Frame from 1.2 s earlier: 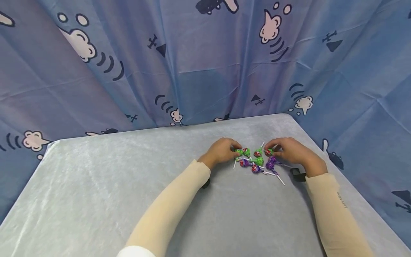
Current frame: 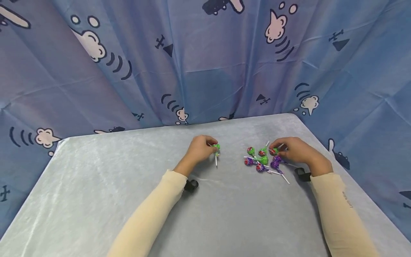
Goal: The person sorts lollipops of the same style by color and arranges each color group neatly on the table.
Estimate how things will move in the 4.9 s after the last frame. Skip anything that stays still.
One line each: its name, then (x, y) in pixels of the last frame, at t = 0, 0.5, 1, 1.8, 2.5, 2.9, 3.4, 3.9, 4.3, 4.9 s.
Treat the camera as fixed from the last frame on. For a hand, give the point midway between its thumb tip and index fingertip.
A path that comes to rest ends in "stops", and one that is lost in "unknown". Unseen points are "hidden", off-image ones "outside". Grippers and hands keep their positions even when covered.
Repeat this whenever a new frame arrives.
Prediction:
green lollipop: (216, 148) (200, 149) (179, 153) (165, 158) stops
left hand: (225, 146) (210, 147) (188, 151) (173, 157) stops

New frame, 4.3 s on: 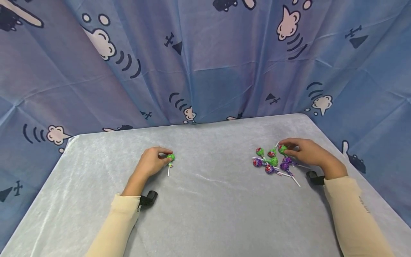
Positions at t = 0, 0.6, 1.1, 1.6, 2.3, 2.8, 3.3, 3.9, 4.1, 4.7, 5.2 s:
green lollipop: (283, 149) (283, 148) (283, 147) (285, 142) (286, 138) (279, 138) (262, 134) (232, 132) (226, 134) (205, 137) (190, 142)
right hand: (287, 149) (288, 147) (288, 148) (289, 143) (291, 138) (284, 138) (268, 134) (238, 132) (231, 134) (211, 137) (196, 141)

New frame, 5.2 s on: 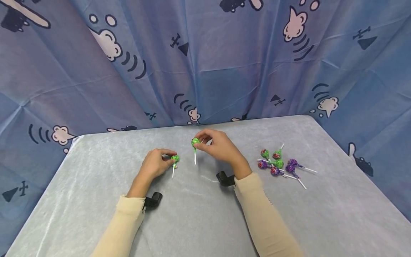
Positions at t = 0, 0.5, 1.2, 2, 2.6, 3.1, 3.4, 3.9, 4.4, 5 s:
green lollipop: (195, 143) (187, 150) (189, 156) (188, 158) stops
right hand: (201, 143) (193, 151) (195, 156) (194, 157) (194, 158) (194, 158) (195, 158) (212, 152) (250, 144) (280, 148)

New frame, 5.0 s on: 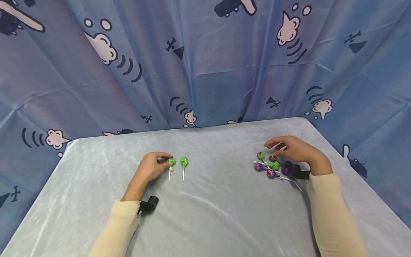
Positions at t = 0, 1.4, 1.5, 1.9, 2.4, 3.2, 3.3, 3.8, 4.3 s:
green lollipop: (273, 158) (275, 151) (276, 150) (278, 149) (277, 149) (277, 150) (277, 149) (277, 149) (280, 145)
right hand: (276, 150) (280, 151) (280, 150) (283, 149) (284, 147) (282, 150) (282, 149) (282, 150) (284, 145)

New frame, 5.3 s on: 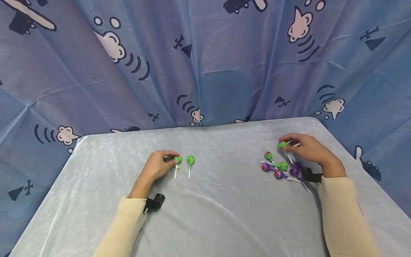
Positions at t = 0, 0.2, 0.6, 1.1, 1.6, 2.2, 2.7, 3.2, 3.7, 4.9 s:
green lollipop: (282, 145) (279, 145) (269, 147) (252, 144) (235, 144) (213, 147) (206, 153) (204, 156) stops
right hand: (286, 145) (284, 145) (274, 147) (258, 145) (241, 144) (219, 148) (212, 155) (210, 157) stops

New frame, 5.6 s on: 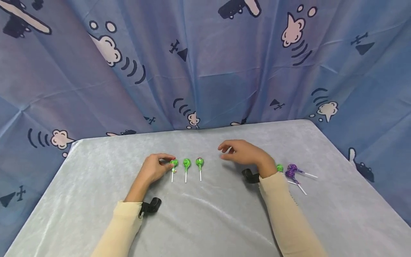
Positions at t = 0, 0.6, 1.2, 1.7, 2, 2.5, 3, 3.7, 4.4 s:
green lollipop: (265, 158) (265, 158) (264, 158) (264, 157) (265, 154) (269, 148) (271, 147) (268, 143) (258, 144)
right hand: (227, 153) (262, 151) (267, 157) (268, 158) (268, 155) (272, 147) (274, 146) (271, 142) (263, 143)

